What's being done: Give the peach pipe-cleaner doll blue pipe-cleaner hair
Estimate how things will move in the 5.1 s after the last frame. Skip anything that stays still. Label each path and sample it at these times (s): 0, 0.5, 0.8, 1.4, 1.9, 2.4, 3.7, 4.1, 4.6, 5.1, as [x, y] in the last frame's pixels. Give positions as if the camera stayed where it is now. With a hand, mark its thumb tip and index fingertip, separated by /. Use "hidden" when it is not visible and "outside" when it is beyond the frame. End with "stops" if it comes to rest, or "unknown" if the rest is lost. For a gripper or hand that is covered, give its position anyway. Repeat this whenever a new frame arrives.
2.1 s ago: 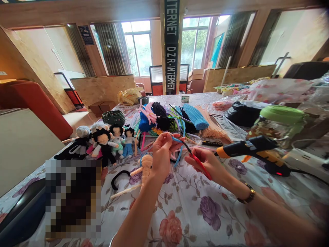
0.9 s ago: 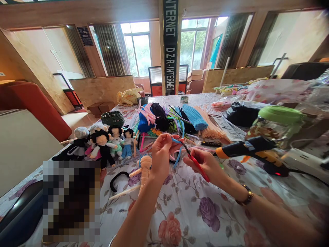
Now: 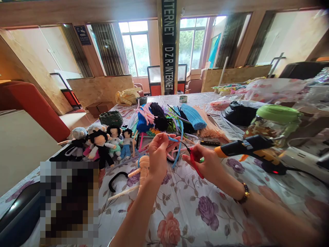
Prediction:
left hand: [170, 133]/[169, 137] [170, 134]/[172, 139] [171, 134]/[172, 139] stops
right hand: [183, 156]/[194, 159] [187, 154]/[194, 154] [188, 154]/[195, 154] [191, 153]/[196, 153] [191, 154]/[195, 154] [192, 153]/[195, 153] [194, 153]/[195, 154] [193, 155]/[194, 155] [190, 157]/[193, 157] [186, 160]/[195, 161]

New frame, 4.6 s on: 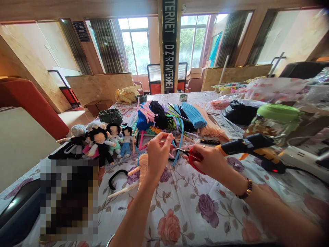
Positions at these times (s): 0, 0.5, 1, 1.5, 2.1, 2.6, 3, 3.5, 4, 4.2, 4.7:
red-handled scissors: [191, 155] [191, 156] [191, 156] [191, 156] [195, 156] [196, 153] [195, 161] [193, 166] [191, 164] [192, 162] [194, 159]
left hand: [173, 134]/[173, 138] [173, 134]/[173, 139] [174, 136]/[174, 141] [175, 138]/[176, 143] [170, 132]/[170, 136] [173, 134]/[170, 136] [169, 136]/[162, 142] [171, 137]/[163, 144] [172, 135]/[167, 139] [172, 133]/[170, 134] [178, 134]/[176, 136]
right hand: [191, 155]/[194, 155] [186, 158]/[196, 159] [191, 158]/[195, 158] [195, 155]/[191, 153] [186, 156]/[195, 158] [187, 155]/[196, 164] [183, 161]/[195, 174] [180, 166]/[192, 176] [178, 164]/[190, 173] [179, 162]/[191, 170] [180, 158]/[194, 164]

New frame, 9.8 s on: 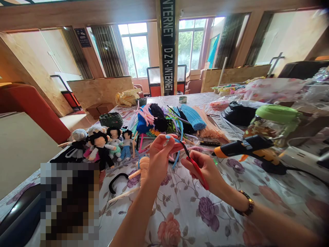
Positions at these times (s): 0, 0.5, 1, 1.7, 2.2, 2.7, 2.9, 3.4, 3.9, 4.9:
red-handled scissors: [193, 163] [192, 163] [192, 163] [193, 163] [193, 163] [194, 164] [194, 164] [194, 164] [193, 163] [201, 175]
right hand: [180, 161]/[193, 167] [179, 161]/[192, 167] [180, 159]/[191, 166] [180, 161]/[192, 168] [181, 159]/[191, 168] [181, 162]/[192, 168] [180, 162]/[192, 168] [180, 163]/[192, 169] [180, 161]/[192, 167] [198, 179]/[206, 177]

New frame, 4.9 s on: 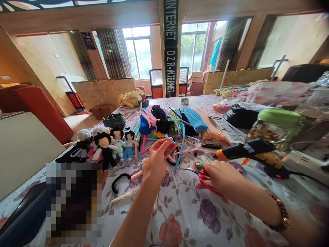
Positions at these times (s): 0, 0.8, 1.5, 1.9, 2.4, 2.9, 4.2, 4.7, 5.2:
light blue pipe cleaner: [182, 146] [184, 142] [187, 145] [189, 146] [189, 147] [189, 145] [185, 145] stops
left hand: [173, 139]/[169, 141] [182, 143]/[177, 142] [192, 153]/[186, 147] [192, 156]/[185, 149] [195, 157]/[184, 150] [195, 155]/[187, 150] [185, 147]/[183, 145] [181, 145]/[178, 142] [178, 144]/[175, 141]
right hand: [199, 181]/[208, 179] [203, 176]/[203, 175] [192, 151]/[189, 153] [194, 149]/[193, 152] [194, 149]/[191, 154] [195, 148]/[190, 153] [208, 183]/[211, 186] [202, 174]/[205, 176] [206, 178]/[209, 178]

